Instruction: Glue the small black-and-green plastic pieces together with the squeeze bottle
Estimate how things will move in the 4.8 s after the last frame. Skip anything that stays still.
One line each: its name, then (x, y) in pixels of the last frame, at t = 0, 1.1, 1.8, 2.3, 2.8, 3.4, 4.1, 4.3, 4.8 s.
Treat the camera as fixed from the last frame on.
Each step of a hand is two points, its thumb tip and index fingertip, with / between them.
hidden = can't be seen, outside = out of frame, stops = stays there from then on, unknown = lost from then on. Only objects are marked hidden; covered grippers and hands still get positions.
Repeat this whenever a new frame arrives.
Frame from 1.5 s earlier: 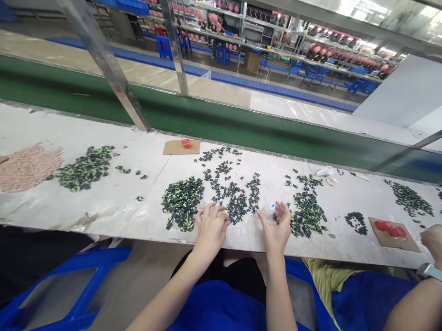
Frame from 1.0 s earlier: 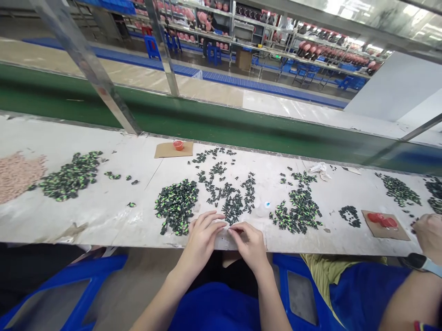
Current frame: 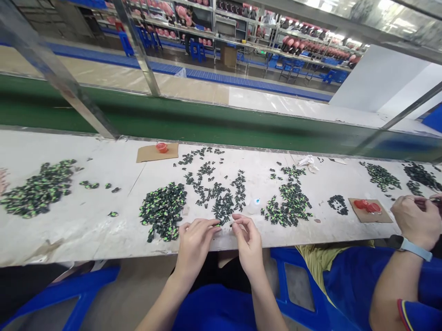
clear squeeze bottle with blue tip: (254, 206) (254, 206) (254, 206) (254, 206) (254, 203) (262, 217) (232, 226) stops
small black-and-green plastic piece: (219, 227) (229, 233) (234, 238) (285, 213) hidden hidden hidden hidden hidden
left hand: (215, 225)/(220, 225) (220, 230)/(230, 230) (225, 238)/(234, 238) (198, 218)/(202, 213) (175, 215)/(188, 218) (209, 230)/(214, 233) (206, 234)/(211, 222) (205, 234)/(211, 224) (206, 234)/(210, 227)
right hand: (236, 224)/(235, 226) (233, 232)/(232, 236) (233, 239)/(237, 235) (282, 215)/(283, 213) (253, 209)/(259, 201) (265, 215)/(263, 212) (230, 224)/(232, 226) (231, 225)/(233, 227) (230, 226)/(234, 232)

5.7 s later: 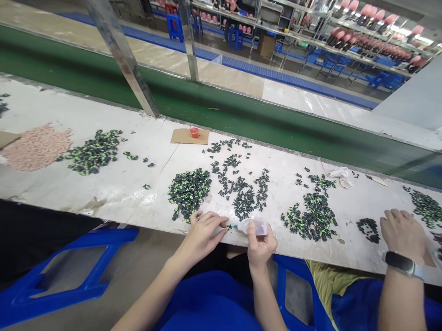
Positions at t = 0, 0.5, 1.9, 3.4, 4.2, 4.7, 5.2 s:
clear squeeze bottle with blue tip: (252, 226) (251, 227) (277, 218) stops
small black-and-green plastic piece: (229, 226) (229, 227) (230, 226) (244, 231) (251, 236) (265, 233) hidden
left hand: (223, 228)/(228, 222) (223, 229)/(228, 222) (235, 213)/(238, 214) (238, 229)/(243, 233) (247, 232)/(251, 236) (252, 235)/(258, 225) (200, 195)/(203, 196)
right hand: (250, 223)/(251, 233) (250, 223)/(251, 233) (251, 234)/(261, 227) (246, 236)/(244, 234) (253, 239)/(257, 225) (270, 237)/(272, 232) (274, 221)/(288, 211)

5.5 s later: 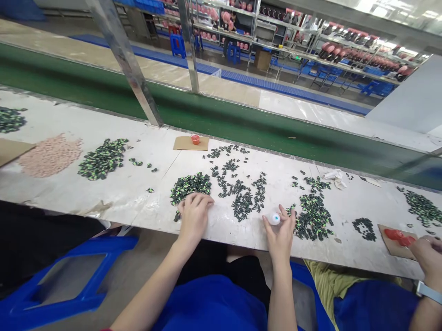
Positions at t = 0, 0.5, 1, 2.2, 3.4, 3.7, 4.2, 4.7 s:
clear squeeze bottle with blue tip: (274, 219) (270, 227) (254, 223) (254, 222) (272, 215) stops
small black-and-green plastic piece: hidden (229, 223) (230, 222) (230, 222) (229, 224) (229, 224) (229, 224) (239, 226)
left hand: (209, 203)/(215, 207) (226, 225)/(230, 222) (226, 223)/(229, 222) (226, 223)/(228, 222) (229, 205)/(231, 208) (231, 207)/(234, 212) (229, 223)/(232, 219) (233, 223)/(238, 226)
right hand: (265, 218)/(273, 215) (264, 226)/(265, 224) (253, 216)/(251, 223) (253, 213)/(252, 223) (266, 214)/(284, 209) (264, 226)/(273, 221) (249, 228)/(247, 225) (245, 226)/(242, 224)

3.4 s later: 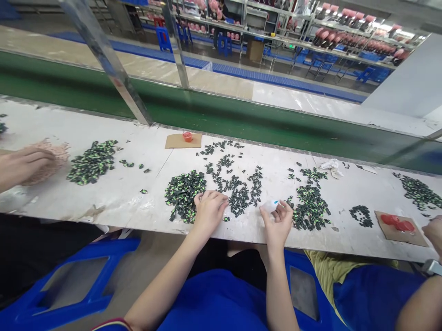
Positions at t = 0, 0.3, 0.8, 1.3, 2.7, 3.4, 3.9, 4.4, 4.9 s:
clear squeeze bottle with blue tip: (269, 208) (270, 206) (270, 206) (270, 206) (270, 206) (270, 206) (275, 211) (266, 217) (252, 219)
small black-and-green plastic piece: (227, 219) (227, 219) (227, 219) (237, 221) (251, 234) hidden hidden hidden hidden
left hand: (226, 201)/(228, 203) (227, 202)/(231, 207) (227, 218)/(230, 214) (230, 218)/(235, 221) (244, 230)/(251, 234) (210, 195)/(209, 196) (225, 208)/(228, 212) (226, 225)/(228, 223) (227, 220)/(228, 219)
right hand: (262, 207)/(281, 202) (261, 219)/(270, 213) (246, 222)/(244, 219) (242, 220)/(239, 219) (250, 234)/(253, 230) (268, 210)/(279, 202) (270, 215)/(277, 214) (265, 212)/(264, 215) (252, 212)/(253, 221)

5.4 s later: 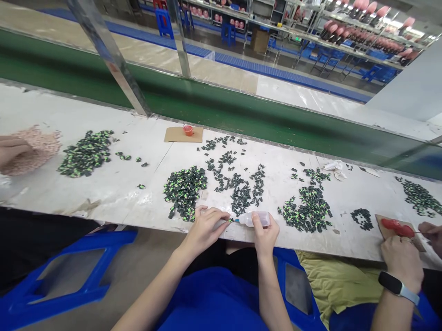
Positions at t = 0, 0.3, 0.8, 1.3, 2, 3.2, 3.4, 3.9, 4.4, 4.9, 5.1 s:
clear squeeze bottle with blue tip: (254, 219) (254, 219) (254, 220) (254, 220) (276, 208) stops
small black-and-green plastic piece: (231, 220) (231, 219) (231, 220) (231, 220) (232, 218) (233, 219) (236, 220) (239, 223) (246, 227) (247, 232) (248, 235)
left hand: (227, 220)/(229, 219) (227, 220)/(229, 219) (228, 220)/(229, 219) (227, 220)/(228, 219) (230, 207)/(232, 209) (228, 218)/(232, 219) (230, 217)/(234, 220) (233, 221)/(242, 223) (242, 230)/(248, 226) (239, 229)/(249, 232) (241, 231)/(252, 236)
right hand: (254, 212)/(254, 221) (254, 212)/(254, 222) (255, 213)/(254, 222) (255, 212)/(255, 222) (269, 211)/(284, 212) (244, 218)/(241, 218) (242, 220)/(240, 219) (243, 226)/(240, 227) (248, 233)/(245, 236) (249, 236)/(245, 236) (248, 236)/(249, 240)

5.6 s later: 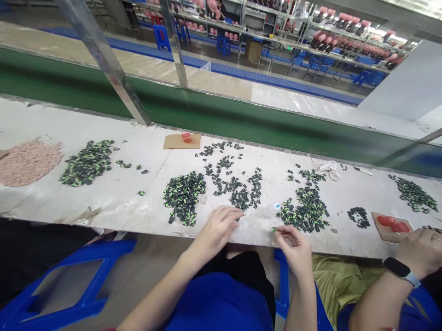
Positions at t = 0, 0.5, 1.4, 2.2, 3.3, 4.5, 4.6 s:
clear squeeze bottle with blue tip: (272, 210) (272, 210) (265, 221) (254, 220) (256, 221) (270, 206) (270, 204)
left hand: (234, 221)/(243, 216) (204, 190)/(205, 191) (228, 220)/(232, 217) (228, 219)/(231, 218) (228, 220)/(231, 220) stops
right hand: (277, 232)/(277, 231) (267, 216)/(278, 207) (266, 217)/(264, 219) (256, 215)/(255, 221) (257, 216)/(256, 223) (262, 205)/(275, 204) (261, 206)/(277, 202)

